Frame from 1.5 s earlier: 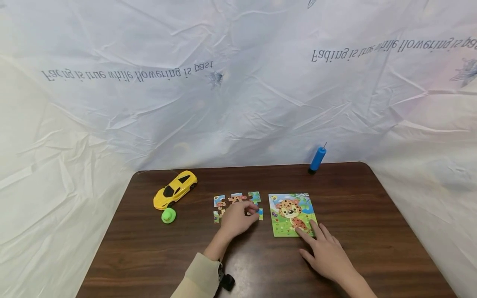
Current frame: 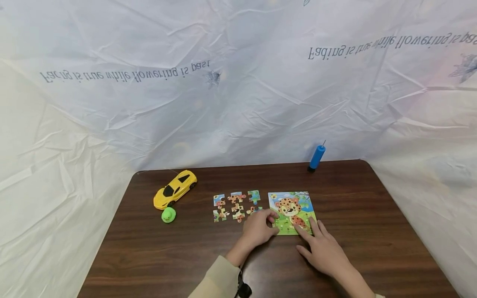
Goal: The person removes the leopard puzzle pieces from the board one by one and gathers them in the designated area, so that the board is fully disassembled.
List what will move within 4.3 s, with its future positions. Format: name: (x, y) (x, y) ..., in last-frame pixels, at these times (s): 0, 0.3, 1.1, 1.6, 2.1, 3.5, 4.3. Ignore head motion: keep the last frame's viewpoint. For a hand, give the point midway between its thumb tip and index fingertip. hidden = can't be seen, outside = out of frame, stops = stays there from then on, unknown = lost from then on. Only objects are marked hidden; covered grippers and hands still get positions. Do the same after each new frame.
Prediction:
green grass corner puzzle piece: (281, 227) (281, 227) (278, 223) (242, 224) (220, 230) stops
left hand: (281, 226) (280, 224) (274, 220) (239, 221) (217, 227) (269, 222) (293, 226)

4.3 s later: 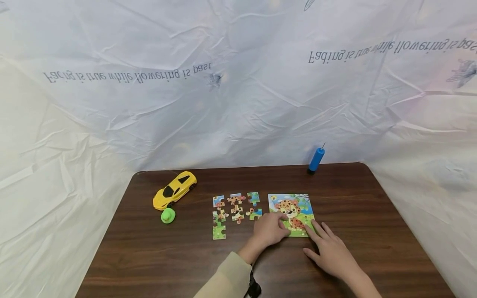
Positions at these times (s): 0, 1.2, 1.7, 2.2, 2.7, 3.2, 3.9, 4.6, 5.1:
leopard body puzzle piece: (294, 230) (294, 229) (293, 225) (267, 225) (244, 228) (239, 232) stops
left hand: (292, 228) (291, 225) (288, 223) (262, 223) (238, 227) (234, 231) (248, 225) (291, 229) (300, 227)

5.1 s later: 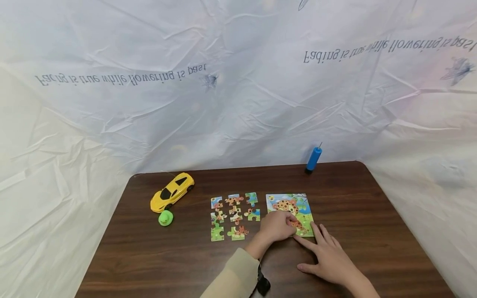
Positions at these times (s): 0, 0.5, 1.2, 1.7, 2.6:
green corner puzzle piece with leopard tail: (306, 229) (306, 229) (307, 229) (306, 228) (287, 220)
left hand: (299, 227) (301, 226) (302, 226) (304, 223) (284, 217)

